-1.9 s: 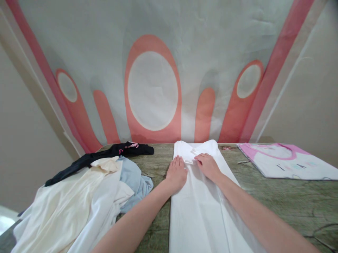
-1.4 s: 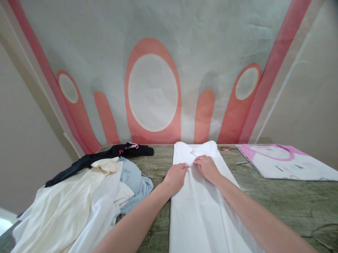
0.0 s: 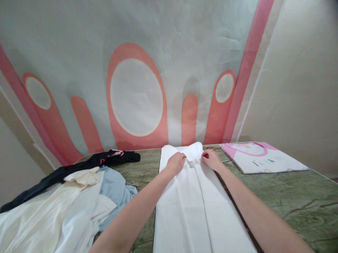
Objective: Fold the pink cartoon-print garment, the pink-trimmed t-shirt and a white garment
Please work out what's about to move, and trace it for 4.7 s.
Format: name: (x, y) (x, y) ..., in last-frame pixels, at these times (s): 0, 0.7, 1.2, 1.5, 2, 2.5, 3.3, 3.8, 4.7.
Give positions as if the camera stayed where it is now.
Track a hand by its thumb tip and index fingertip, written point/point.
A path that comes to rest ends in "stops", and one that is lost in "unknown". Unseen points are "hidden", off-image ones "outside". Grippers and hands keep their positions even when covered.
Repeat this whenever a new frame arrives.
left hand: (183, 159)/(186, 158) (181, 149)/(182, 149) (196, 166)/(195, 165) (196, 167)/(194, 167) (197, 168)/(196, 170) (197, 173)/(195, 166) unknown
right hand: (204, 158)/(202, 157) (199, 163)/(199, 163) (199, 164)/(197, 163) (199, 158)/(199, 162) (200, 159)/(197, 153) (197, 166)/(196, 158) (187, 161)/(186, 156) (166, 163)/(167, 155) (205, 149)/(201, 146)

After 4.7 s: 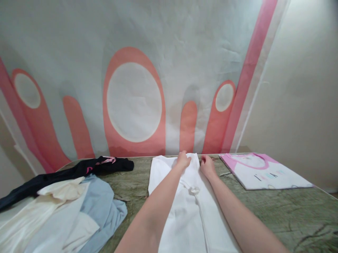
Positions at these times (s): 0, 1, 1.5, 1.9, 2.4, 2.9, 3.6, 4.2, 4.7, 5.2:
left hand: (191, 158)/(188, 152) (195, 156)/(195, 153) (192, 157)/(193, 153) (202, 181)/(193, 169) (199, 178)/(191, 169) (181, 174)/(177, 165) (165, 167)/(162, 159) (172, 174)/(170, 166) (175, 201)/(175, 185) (163, 196)/(165, 183)
right hand: (204, 159)/(201, 155) (204, 159)/(201, 154) (205, 161)/(201, 155) (190, 162)/(189, 155) (191, 163)/(191, 155) (190, 165)/(190, 157) (188, 167)/(190, 160) (194, 170)/(190, 165) (193, 192)/(188, 179) (201, 183)/(195, 181)

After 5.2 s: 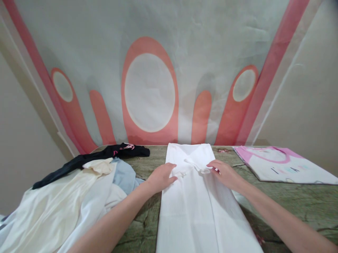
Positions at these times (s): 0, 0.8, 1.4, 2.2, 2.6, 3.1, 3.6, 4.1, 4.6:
left hand: (176, 178)/(178, 167) (171, 172)/(170, 163) (174, 173)/(173, 164) (169, 157)/(172, 153) (171, 157)/(172, 152) (172, 156)/(172, 151) (167, 155)/(165, 149) (173, 153)/(170, 152) (180, 160)/(181, 157)
right hand: (212, 170)/(206, 169) (180, 151)/(180, 148) (176, 144)/(177, 144) (182, 156)/(187, 154) (178, 150)/(179, 151) (185, 158)/(185, 158) (190, 161)/(191, 156) (193, 160)/(192, 157) (195, 158)/(193, 155)

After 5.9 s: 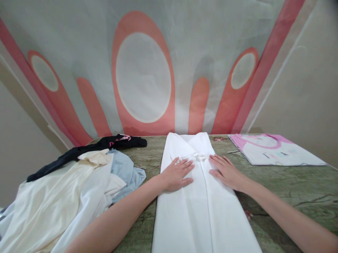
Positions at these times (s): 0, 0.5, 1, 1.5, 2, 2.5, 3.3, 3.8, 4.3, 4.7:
white t-shirt: (194, 180) (194, 184) (195, 173) (194, 166) stops
left hand: (193, 181)/(196, 167) (184, 174)/(186, 163) (183, 166)/(180, 154) (184, 161)/(182, 151) (175, 174)/(176, 164) (174, 175)/(175, 165) (167, 178)/(175, 169) (168, 182)/(174, 179) (184, 214)/(189, 188) (184, 220)/(183, 209)
right hand: (212, 172)/(208, 161) (219, 205)/(209, 184) (205, 169)/(203, 156) (207, 159)/(205, 153) (192, 176)/(187, 170) (189, 183)/(184, 177) (192, 184)/(187, 184) (192, 187)/(187, 186) (196, 181)/(189, 183) (201, 197)/(193, 200)

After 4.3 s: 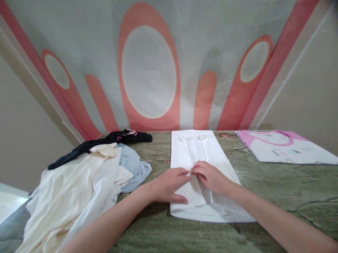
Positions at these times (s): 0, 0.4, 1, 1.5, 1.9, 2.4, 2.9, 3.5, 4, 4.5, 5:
left hand: (188, 204)/(193, 181) (188, 209)/(186, 199) (176, 212)/(181, 210) (177, 207)/(179, 205) (174, 207)/(182, 200) (182, 209)/(181, 206) (183, 214)/(180, 215) (183, 216)/(184, 214) (184, 221)/(182, 222) (186, 218)/(181, 219) (191, 221)/(185, 218)
right hand: (200, 174)/(193, 176) (205, 189)/(196, 192) (204, 210)/(199, 212) (205, 211)/(202, 213) (195, 216)/(194, 213) (200, 212)/(198, 212) (217, 217)/(215, 220) (227, 215)/(218, 214) (228, 225)/(226, 230) (229, 224)/(227, 230) (239, 219)/(236, 227)

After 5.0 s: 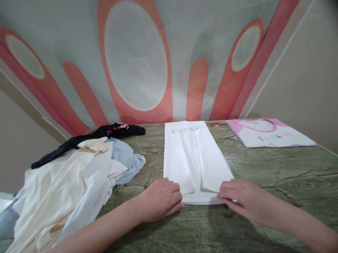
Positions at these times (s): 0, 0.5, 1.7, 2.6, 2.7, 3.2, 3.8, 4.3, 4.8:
left hand: (183, 204)/(178, 202) (206, 177)/(209, 162) (217, 185)/(214, 182) (218, 188)/(215, 186) (217, 188)/(214, 187) (218, 189)/(214, 187) (219, 196)/(216, 188) (188, 193)/(188, 191) (175, 189)/(174, 191)
right hand: (226, 198)/(224, 205) (226, 179)/(219, 180) (234, 187)/(231, 188) (238, 182)/(235, 184) (238, 180)/(236, 183) (242, 182)/(243, 186) (235, 181)/(226, 180) (230, 183)/(221, 180) (194, 189)/(190, 189)

